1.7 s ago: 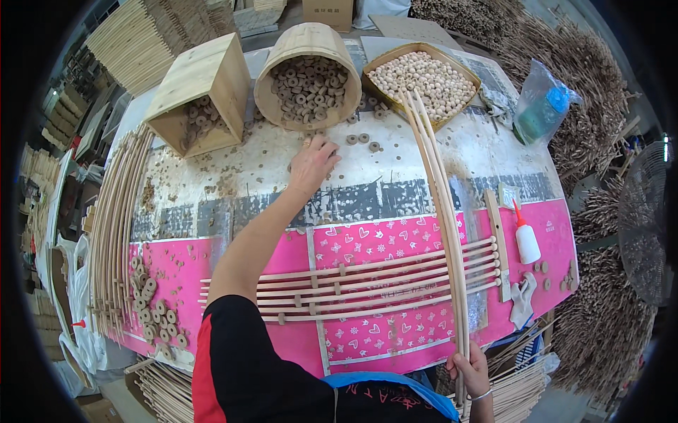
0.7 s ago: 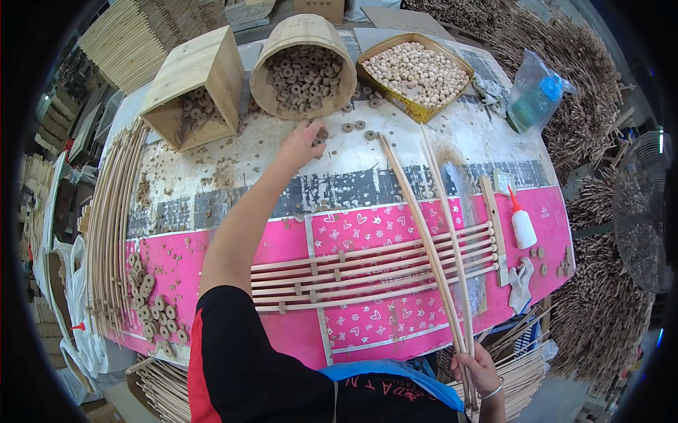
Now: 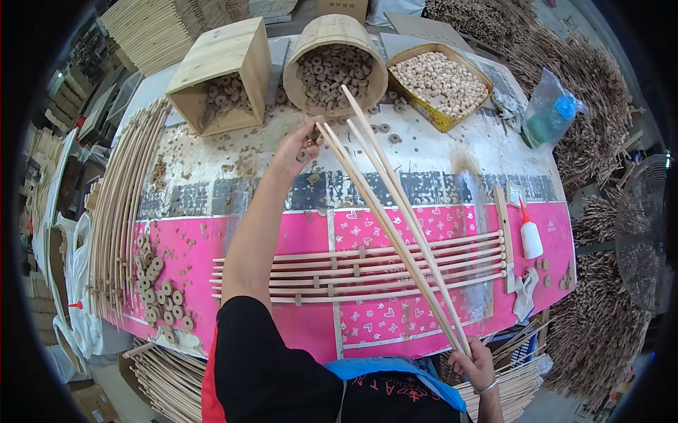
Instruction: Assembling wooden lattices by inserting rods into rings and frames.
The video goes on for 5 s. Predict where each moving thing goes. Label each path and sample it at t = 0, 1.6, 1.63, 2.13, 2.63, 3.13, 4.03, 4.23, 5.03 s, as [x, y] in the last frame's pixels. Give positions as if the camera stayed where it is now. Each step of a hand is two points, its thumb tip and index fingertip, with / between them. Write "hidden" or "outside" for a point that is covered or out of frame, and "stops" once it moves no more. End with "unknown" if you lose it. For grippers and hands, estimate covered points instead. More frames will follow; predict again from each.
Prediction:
bundle of wooden rods: [408, 235] [397, 232] [397, 229] [380, 238] [373, 242] [391, 219] [372, 228] [372, 227] [367, 228]
handful of brown rings: [308, 144] [301, 170] [305, 172] [264, 152] [270, 152] [295, 181] [255, 139] [255, 138] [250, 145]
left hand: [308, 121]/[320, 118] [309, 136]/[313, 146] [316, 140]/[323, 149] [259, 138]/[269, 134] [266, 135]/[278, 126] [305, 161]/[306, 146] [272, 126]/[268, 110] [272, 127]/[268, 108] [261, 133]/[259, 118]
right hand: [454, 354]/[455, 345] [449, 347]/[451, 337] [448, 344]/[450, 334] [443, 352]/[443, 340] [438, 356]/[437, 346] [439, 346]/[438, 336] [432, 339]/[434, 328] stops

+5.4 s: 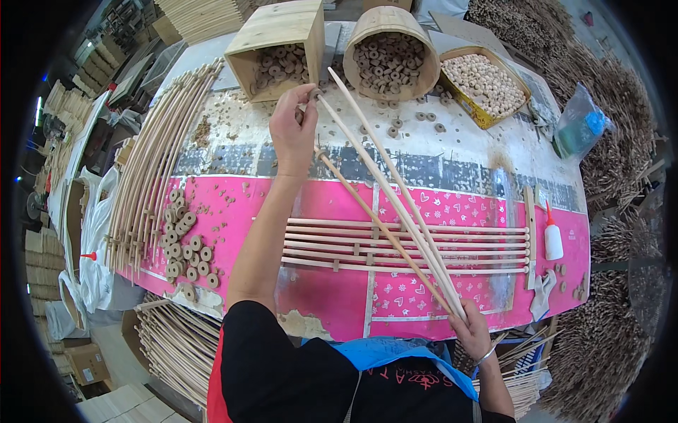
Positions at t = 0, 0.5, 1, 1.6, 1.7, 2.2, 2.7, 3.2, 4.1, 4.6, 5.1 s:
bundle of wooden rods: [400, 207] [395, 205] [402, 186] [475, 175] [474, 181] [493, 228] [475, 221] [382, 223] [366, 206] [359, 213] [354, 219]
handful of brown rings: [301, 112] [291, 111] [288, 120] hidden hidden hidden hidden [272, 161] [269, 167] [210, 141] [209, 138]
brown ring: hidden hidden hidden [451, 329] [451, 329] [451, 329] [448, 289] [276, 132] [288, 150] [323, 207] [319, 220]
left hand: [312, 103]/[312, 88] [296, 103]/[299, 87] [298, 116]/[299, 109] [356, 160]/[357, 151] [366, 157]/[367, 144] [434, 312]/[450, 307] [439, 289]/[443, 282] [264, 133]/[285, 127] [283, 149]/[292, 147] [204, 128]/[202, 112] [206, 126]/[197, 98]
right hand: [450, 317]/[452, 307] [448, 313]/[453, 304] [453, 290]/[456, 279] [493, 287]/[497, 275] [495, 297]/[500, 284] [501, 318]/[505, 306] [485, 335]/[490, 324] [458, 321]/[463, 310] [449, 304]/[453, 292] [454, 300]/[454, 282] [458, 299]/[455, 280]

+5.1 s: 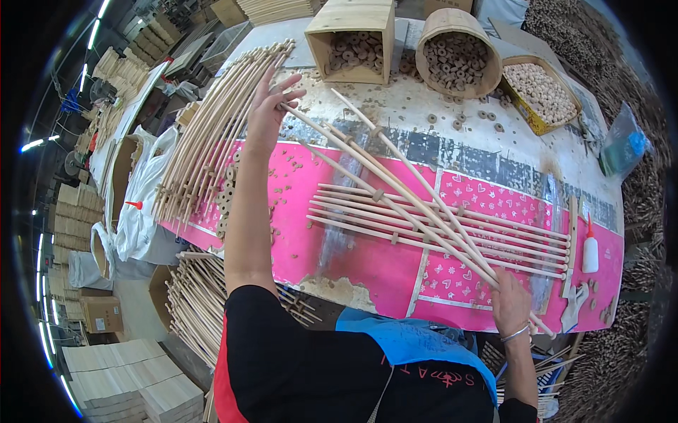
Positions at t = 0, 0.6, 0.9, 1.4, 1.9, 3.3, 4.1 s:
bundle of wooden rods: [411, 199] [430, 166] [453, 158] [468, 188] [480, 190] stops
left hand: [281, 93]/[272, 69] [377, 95]/[316, 62] [356, 124]/[353, 83] [394, 174]/[402, 160] [402, 179]/[410, 170] [399, 160]/[423, 156] [411, 165]/[436, 161]
right hand: [497, 291]/[497, 271] [488, 245]/[492, 224] [519, 209]/[516, 191] [495, 207]/[493, 194] [515, 217]/[520, 211] [562, 221]/[561, 216] [578, 251]/[592, 249]

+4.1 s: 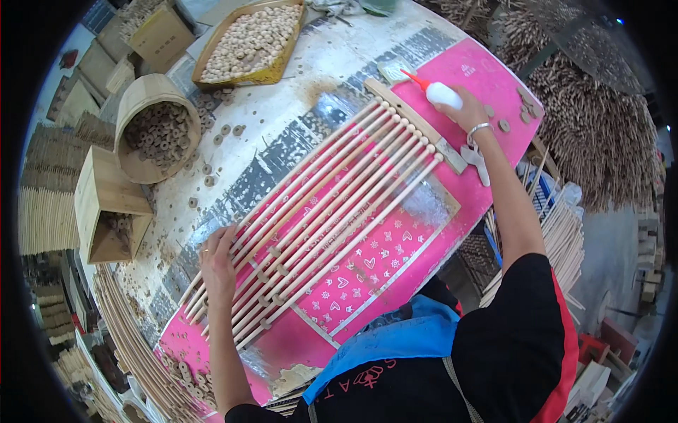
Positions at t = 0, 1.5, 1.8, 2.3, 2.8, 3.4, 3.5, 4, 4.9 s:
white glue bottle with red nozzle: [442, 96] [409, 116] [413, 117] [417, 127] [424, 135] [433, 144] [438, 147] [444, 155] [452, 169]
right hand: [436, 106]/[449, 87] [410, 123]/[415, 101] [414, 124]/[418, 103] [418, 133]/[423, 111] [425, 141]/[429, 120] [434, 152]/[438, 131] [437, 154]/[442, 133] [444, 163]/[448, 141] [453, 176]/[458, 154]

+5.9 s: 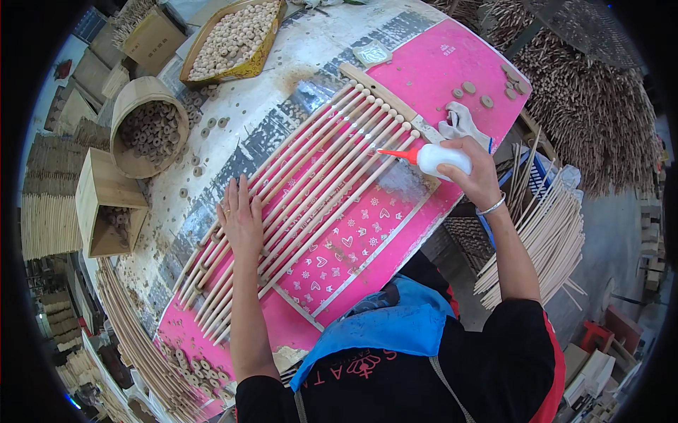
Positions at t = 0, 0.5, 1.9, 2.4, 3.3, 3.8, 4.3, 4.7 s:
white glue bottle with red nozzle: [441, 161] [451, 171] [417, 78] stops
ball-tipped wooden rod with ring: [315, 238] [315, 238] [290, 263] [322, 261] [317, 282] [327, 258] [340, 250] [336, 249]
right hand: [441, 169]/[447, 148] [450, 179]/[457, 158] [405, 194]/[398, 185] [297, 336]/[280, 317] [355, 231]/[341, 219] [373, 209]/[359, 198] [393, 188]/[390, 188] [408, 166]/[411, 175]

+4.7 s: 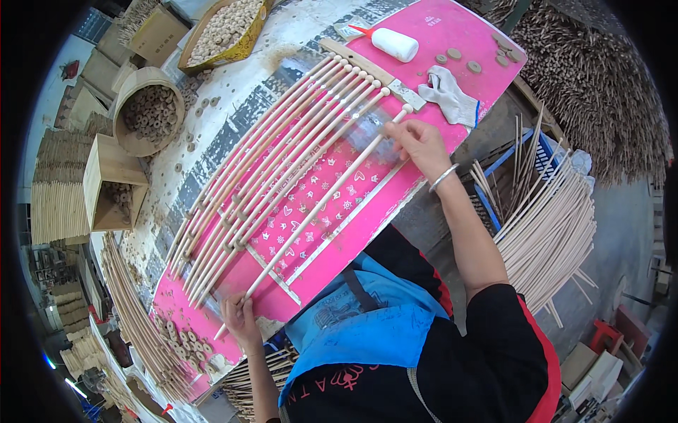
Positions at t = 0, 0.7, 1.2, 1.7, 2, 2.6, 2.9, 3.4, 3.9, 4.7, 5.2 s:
ball-tipped wooden rod with ring: [312, 215] [300, 206] [295, 204] stops
ball-tipped wooden rod with ring: [275, 202] [275, 202] [278, 199] [269, 201] [346, 189] [329, 211] [323, 220] [326, 223] [323, 220] [314, 213] [312, 211]
left hand: [249, 301]/[245, 296] [243, 284]/[240, 278] [231, 272]/[224, 262] [218, 272]/[216, 269] [261, 284]/[258, 279] [254, 304]/[256, 302] [252, 309]/[253, 308] [252, 310]/[249, 305] [250, 308]/[246, 303] [257, 287]/[254, 282] [255, 287]/[251, 280]
right hand: [385, 128]/[392, 139] [389, 136]/[390, 122] [402, 139]/[401, 130] [385, 162]/[380, 156] [288, 272]/[276, 253] [360, 170]/[349, 164] [378, 152]/[366, 148] [383, 157]/[372, 153] [393, 156]/[385, 152] [394, 144]/[397, 129] [385, 139]/[381, 127]

